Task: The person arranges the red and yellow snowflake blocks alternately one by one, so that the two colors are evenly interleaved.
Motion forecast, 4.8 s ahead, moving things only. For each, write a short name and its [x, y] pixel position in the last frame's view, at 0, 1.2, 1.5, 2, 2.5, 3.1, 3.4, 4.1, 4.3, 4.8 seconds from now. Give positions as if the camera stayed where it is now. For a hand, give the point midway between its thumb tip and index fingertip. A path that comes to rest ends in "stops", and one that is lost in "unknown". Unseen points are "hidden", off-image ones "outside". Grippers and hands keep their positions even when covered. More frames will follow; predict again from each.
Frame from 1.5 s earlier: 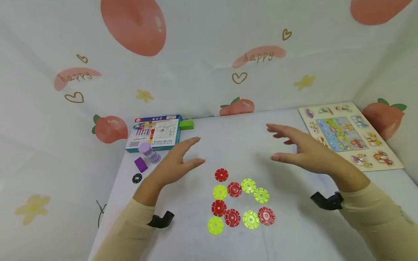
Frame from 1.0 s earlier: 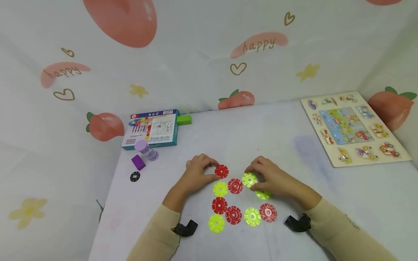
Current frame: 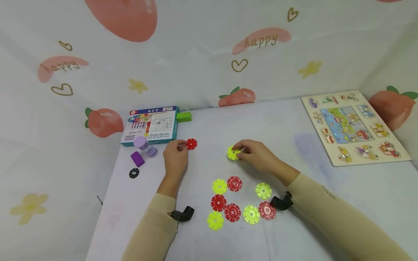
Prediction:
red snowflake block: [191, 144] [183, 145] stops
yellow snowflake block: [233, 153] [198, 142] [196, 143] [192, 142] stops
red snowflake block: [234, 183] [234, 183] [234, 183] [234, 183] [234, 183] [234, 183] [234, 183] [234, 182] [235, 182] [231, 149]
left hand: [184, 145] [190, 155] unknown
right hand: [233, 154] [201, 154] [200, 152] [191, 157] [190, 158] [188, 158] [201, 149] [235, 184] [235, 184] [231, 148]

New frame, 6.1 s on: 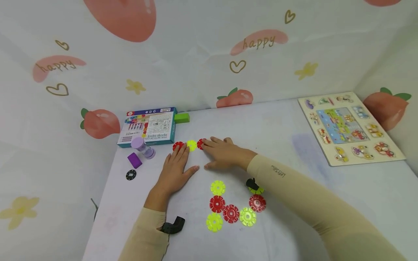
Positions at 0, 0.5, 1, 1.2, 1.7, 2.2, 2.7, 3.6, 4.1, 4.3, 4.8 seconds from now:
yellow snowflake block: [256, 188] [256, 188] [256, 188] [256, 188] [256, 188] [260, 186] [254, 171] [220, 141] [215, 141] stops

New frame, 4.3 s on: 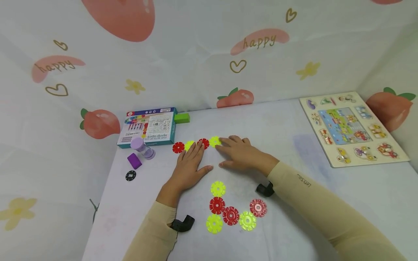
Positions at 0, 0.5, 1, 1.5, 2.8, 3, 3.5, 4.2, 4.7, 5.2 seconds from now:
red snowflake block: [258, 207] [258, 207] [258, 207] [259, 208] [232, 139] [232, 139] [228, 139] stops
right hand: [216, 157] [219, 156] [251, 201] [259, 206] [232, 151] [229, 151] [226, 149] [226, 151] [226, 178] [218, 191]

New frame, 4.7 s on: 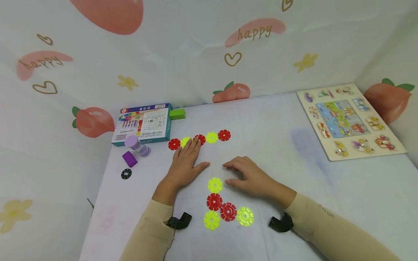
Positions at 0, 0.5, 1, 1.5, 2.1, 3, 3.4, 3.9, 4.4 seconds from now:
yellow snowflake block: [215, 185] [215, 185] [217, 186] [233, 147] [239, 133] stops
right hand: [223, 175] [215, 188] [215, 187] [234, 147] [238, 142] [232, 143] [231, 145] [230, 143] [218, 193]

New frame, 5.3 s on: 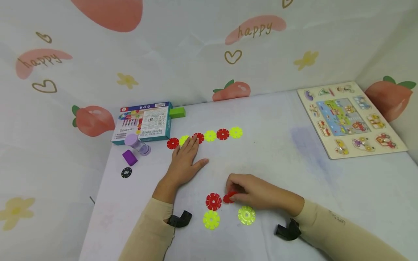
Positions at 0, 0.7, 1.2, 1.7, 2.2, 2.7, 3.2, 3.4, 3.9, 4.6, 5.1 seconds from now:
red snowflake block: [231, 197] [252, 131] stops
yellow snowflake block: [246, 215] [246, 215] [246, 215] [246, 215] [246, 215] [246, 215] [247, 202] [248, 177] [266, 132] [266, 128] [263, 129]
right hand: [228, 196] [251, 135] [247, 141] [247, 142] [243, 155] [247, 213] [248, 199] [252, 179] [268, 133] [267, 136] [262, 137]

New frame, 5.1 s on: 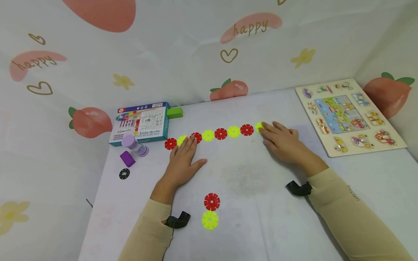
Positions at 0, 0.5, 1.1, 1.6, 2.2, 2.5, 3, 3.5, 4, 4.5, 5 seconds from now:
red snowflake block: [212, 202] [212, 202] [212, 202] [212, 202] [212, 202] [212, 202] [223, 171] [274, 126] [275, 125] [273, 125] [272, 126]

